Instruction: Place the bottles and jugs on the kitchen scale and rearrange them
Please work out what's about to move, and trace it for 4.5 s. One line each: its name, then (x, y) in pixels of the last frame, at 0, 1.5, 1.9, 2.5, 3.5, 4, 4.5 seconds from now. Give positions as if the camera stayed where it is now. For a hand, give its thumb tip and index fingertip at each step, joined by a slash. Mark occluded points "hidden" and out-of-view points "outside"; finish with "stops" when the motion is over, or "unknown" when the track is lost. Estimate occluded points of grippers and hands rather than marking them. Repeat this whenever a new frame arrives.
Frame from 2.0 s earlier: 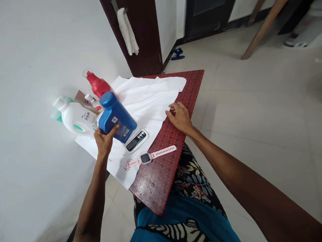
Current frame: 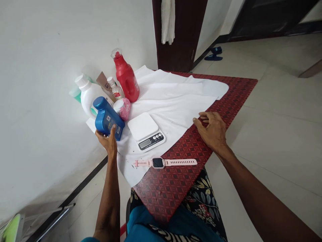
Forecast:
pink and teal soft packet: (122, 109) (122, 109) (126, 113) (127, 104) (138, 129) (205, 83) (179, 101)
left hand: (113, 125)/(101, 127) (103, 125)/(99, 126) (103, 126)/(100, 127) (105, 126)/(99, 125) (104, 126)/(94, 130) stops

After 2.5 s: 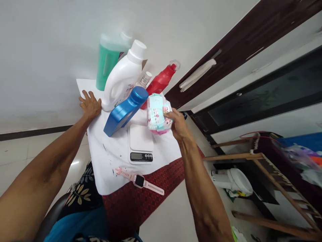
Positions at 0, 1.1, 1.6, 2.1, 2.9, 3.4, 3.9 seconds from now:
blue plastic oil bottle: (124, 112) (124, 112) (124, 112) (124, 112) (128, 108) (140, 108) (159, 126)
pink and teal soft packet: (159, 113) (150, 139) (202, 141) (194, 144) stops
left hand: (100, 101)/(91, 93) (94, 98)/(77, 92) stops
right hand: (164, 115)/(163, 111) (142, 143)/(155, 130) (195, 141)/(208, 143) (190, 129)/(201, 129) (116, 114)/(131, 108) (141, 114)/(147, 109) (160, 135)/(165, 133)

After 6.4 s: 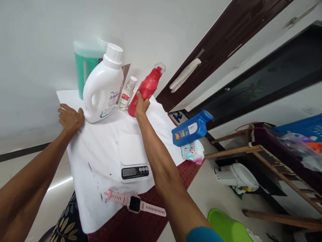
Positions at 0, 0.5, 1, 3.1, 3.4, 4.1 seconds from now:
red OMO detergent bottle: hidden (163, 111) (172, 129) (203, 148) (205, 150) (205, 150)
white detergent jug: (103, 87) (103, 87) (103, 87) (103, 87) (103, 87) (108, 93)

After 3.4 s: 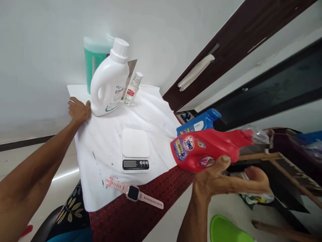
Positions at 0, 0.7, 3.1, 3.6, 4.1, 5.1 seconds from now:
white detergent jug: (109, 81) (112, 86) (162, 122) (181, 113) (191, 108) (194, 106)
small clear bottle with red label: (132, 89) (132, 89) (132, 89) (132, 89) (132, 89) (145, 106)

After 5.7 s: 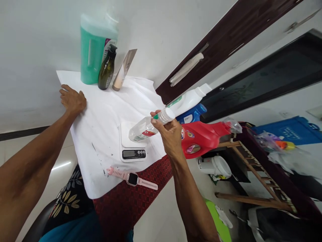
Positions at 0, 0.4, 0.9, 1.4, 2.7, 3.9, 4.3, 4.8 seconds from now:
small clear bottle with red label: (148, 126) (149, 125) (159, 124) (168, 120) stops
beige cosmetic tube: (124, 70) (124, 70) (124, 70) (124, 70) hidden (158, 121) (174, 119) (179, 130)
right hand: (150, 120)/(154, 112) (169, 131)/(170, 123) (146, 125)/(159, 119) (161, 119)/(177, 119) unknown

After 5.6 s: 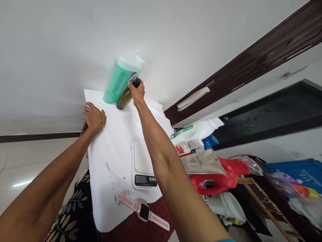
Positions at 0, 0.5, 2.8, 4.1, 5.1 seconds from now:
dark olive pump bottle: (127, 95) (155, 125) (172, 128) (171, 128) hidden
translucent green detergent jug: (120, 79) (120, 79) (120, 79) (129, 85) (189, 127)
right hand: (126, 81)/(133, 80) (164, 115)/(169, 109) (179, 121)/(192, 116) (128, 90)/(131, 90) (205, 133)/(204, 150)

